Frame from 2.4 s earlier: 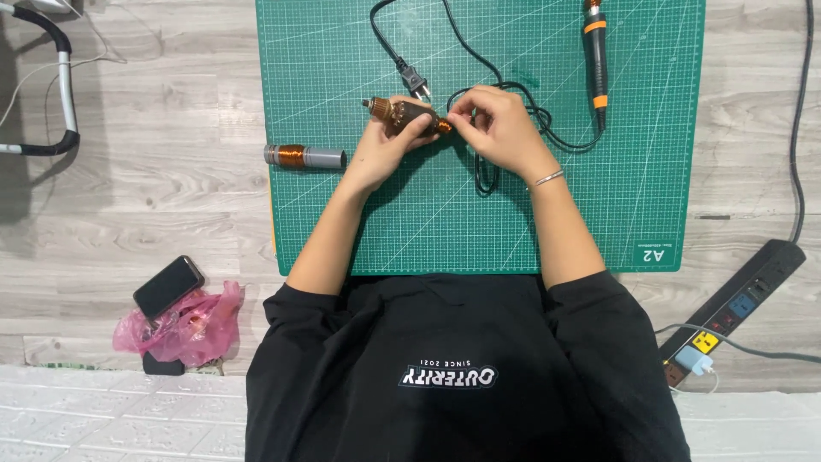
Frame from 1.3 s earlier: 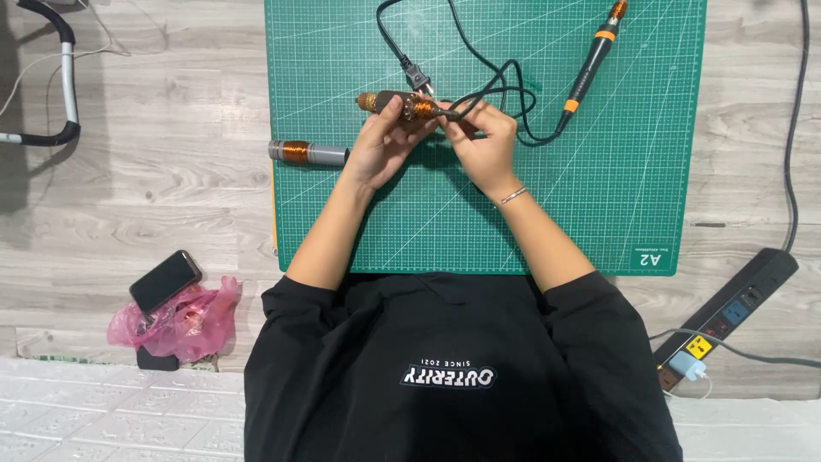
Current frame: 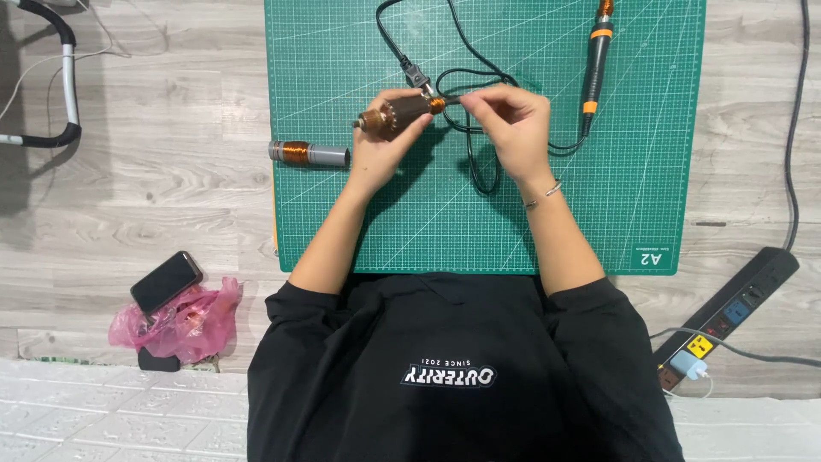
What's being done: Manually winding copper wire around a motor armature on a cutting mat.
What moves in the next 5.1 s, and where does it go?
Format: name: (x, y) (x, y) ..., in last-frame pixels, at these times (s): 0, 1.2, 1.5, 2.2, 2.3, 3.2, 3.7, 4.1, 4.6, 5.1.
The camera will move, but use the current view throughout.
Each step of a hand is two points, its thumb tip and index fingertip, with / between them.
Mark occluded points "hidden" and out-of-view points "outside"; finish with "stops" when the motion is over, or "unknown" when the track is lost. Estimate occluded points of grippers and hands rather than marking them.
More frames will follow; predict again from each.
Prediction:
motor armature with copper winding: (402, 112) (416, 123) (392, 106) (425, 133) (424, 131) (401, 110) (412, 125) (422, 132) (421, 133) (407, 119)
left hand: (429, 121)/(420, 95) (439, 133)/(438, 115) (416, 103)/(408, 84) (437, 143)/(446, 130) (439, 137)/(445, 126) (398, 103)/(417, 91) (418, 124)/(435, 110) (437, 140)/(444, 124) (448, 143)/(444, 123) (444, 119)/(431, 97)
right hand: (467, 102)/(465, 100) (462, 118)/(463, 121) (435, 126)/(435, 127) (458, 133)/(460, 134) (462, 130)/(464, 130) (428, 118)/(430, 119) (454, 128)/(456, 129) (465, 135)/(465, 139) (461, 133)/(461, 133) (447, 119)/(448, 121)

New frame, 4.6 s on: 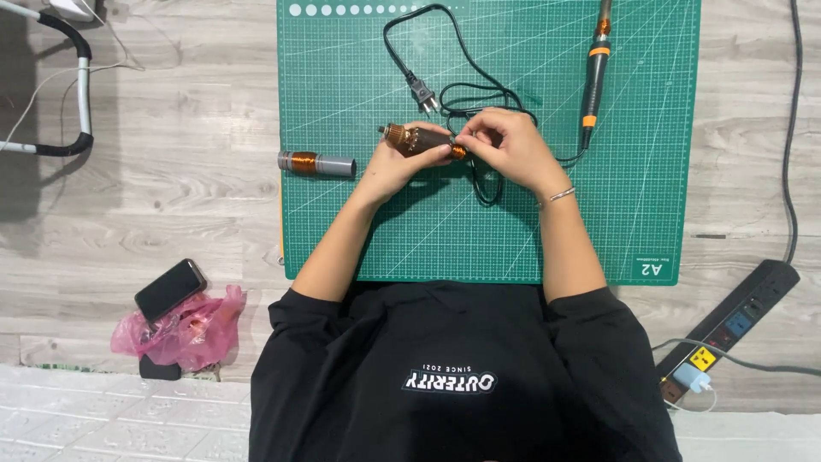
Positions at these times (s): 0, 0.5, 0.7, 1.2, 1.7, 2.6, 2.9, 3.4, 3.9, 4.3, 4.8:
motor armature with copper winding: (425, 141) (412, 127) (405, 125) (406, 124) (419, 138) (406, 128) (419, 142) (422, 147) (421, 137) (423, 138) (389, 116)
left hand: (451, 151)/(448, 133) (448, 128)/(435, 107) (434, 120)/(425, 101) (412, 115)/(420, 104) (423, 133)/(439, 123) (419, 121)/(428, 107) (428, 146)/(440, 127) (441, 157)/(446, 136) (444, 143)/(442, 127) (445, 146)/(446, 132) (398, 111)/(406, 96)
right hand: (464, 143)/(464, 142) (451, 129)/(452, 130) (447, 128)/(444, 129) (447, 143)/(446, 139) (461, 157)/(459, 145) (461, 166)/(458, 164) (465, 141)/(470, 140) (463, 132)/(463, 132) (462, 122)/(462, 123) (463, 118)/(465, 118) (435, 138)/(433, 138)

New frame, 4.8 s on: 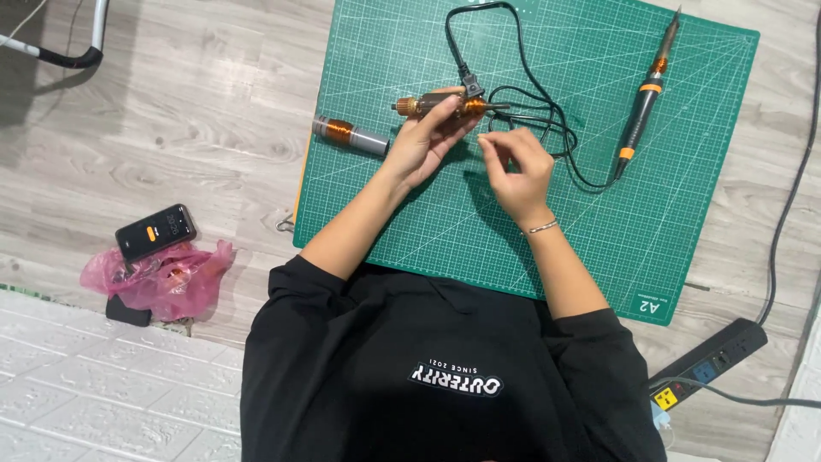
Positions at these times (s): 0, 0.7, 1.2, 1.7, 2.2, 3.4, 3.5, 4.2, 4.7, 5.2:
motor armature with copper winding: (439, 105) (466, 134) (450, 120) (459, 122) (458, 135) (452, 114) (443, 103) (454, 127) (451, 118) (439, 103)
left hand: (451, 102)/(459, 90) (481, 148)/(490, 132) (477, 123)/(475, 107) (466, 121)/(482, 107) (466, 137)/(477, 124) (474, 125)/(475, 108) (465, 109)/(470, 87) (476, 144)/(483, 128) (476, 131)/(473, 111) (458, 108)/(463, 81)
right hand: (483, 137)/(481, 137) (510, 138)/(511, 135) (498, 138)/(497, 139) (480, 149)/(482, 145) (489, 165)/(492, 166) (507, 123)/(512, 127) (496, 123)/(500, 127) (523, 118)/(526, 117) (505, 116)/(508, 119) (488, 121)/(492, 123)

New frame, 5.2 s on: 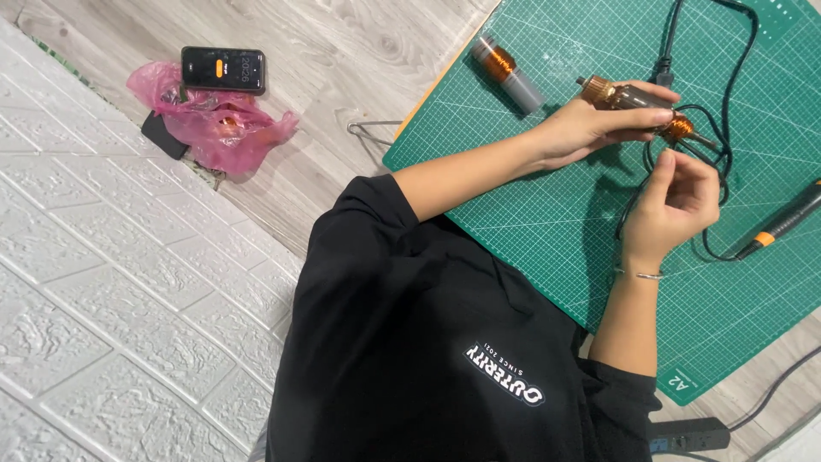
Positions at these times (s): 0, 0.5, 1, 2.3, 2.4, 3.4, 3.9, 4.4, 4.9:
motor armature with copper winding: (635, 107) (641, 121) (640, 128) (633, 104) (633, 108) (624, 142) (625, 128) (614, 168) (628, 124)
left hand: (655, 124)/(675, 100) (656, 140)/(681, 124) (655, 154)/(675, 140) (647, 121)/(670, 103) (648, 124)/(670, 109) (635, 177)/(654, 152) (641, 137)/(653, 124) (612, 197)/(633, 183) (650, 143)/(656, 117)
right hand: (667, 154)/(669, 158) (667, 159)/(677, 156) (668, 162)/(681, 160) (665, 149)/(669, 145) (662, 156)/(669, 151) (656, 173)/(661, 176) (640, 171)/(645, 170) (649, 200)/(649, 203) (656, 160)/(657, 162)

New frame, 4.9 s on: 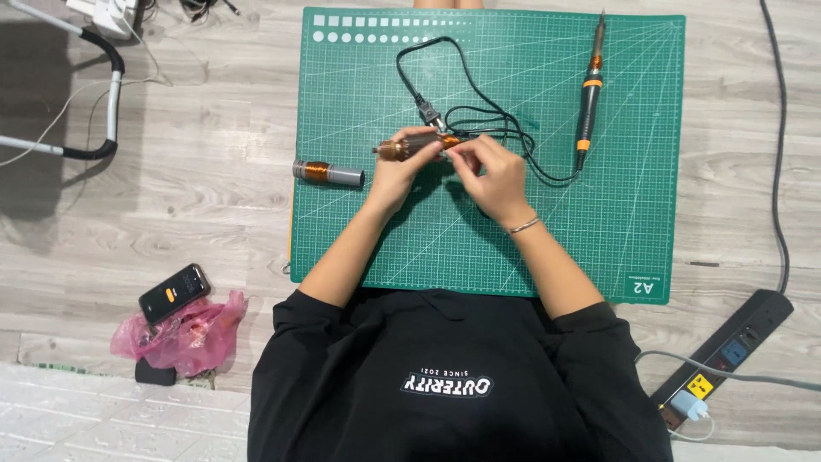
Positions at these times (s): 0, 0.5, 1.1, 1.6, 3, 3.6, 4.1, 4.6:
motor armature with copper winding: (418, 146) (429, 166) (429, 160) (405, 146) (412, 149) (425, 166) (425, 160) (407, 146)
left hand: (440, 146)/(432, 128) (439, 176)/(449, 157) (457, 170)/(451, 150) (417, 136)/(423, 128) (420, 146)/(427, 131) (442, 174)/(446, 154) (452, 168)/(448, 148) (421, 145)/(423, 127)
right hand: (450, 153)/(452, 153) (463, 175)/(464, 177) (467, 163)/(471, 161) (438, 161)/(438, 160) (445, 160)/(447, 159) (463, 163)/(466, 167) (463, 161)/(464, 159) (445, 160)/(447, 160)

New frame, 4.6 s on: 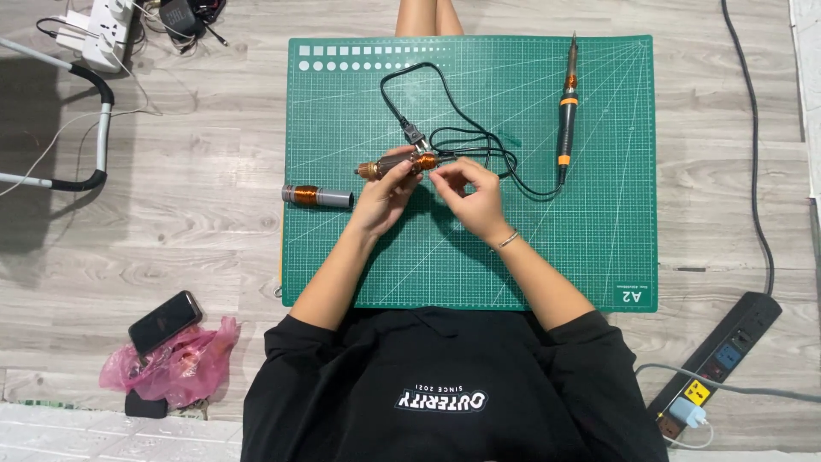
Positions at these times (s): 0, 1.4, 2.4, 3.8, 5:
motor armature with copper winding: (396, 164) (411, 179) (415, 191) (406, 177) (403, 171)
left hand: (410, 163)/(411, 146) (440, 182)/(436, 168) (432, 200)/(440, 184) (437, 175)/(428, 158) (431, 173)/(422, 153)
right hand: (433, 176)/(434, 176) (446, 177)/(451, 179) (457, 194)/(456, 195) (440, 178)/(440, 180) (437, 179)/(439, 176)

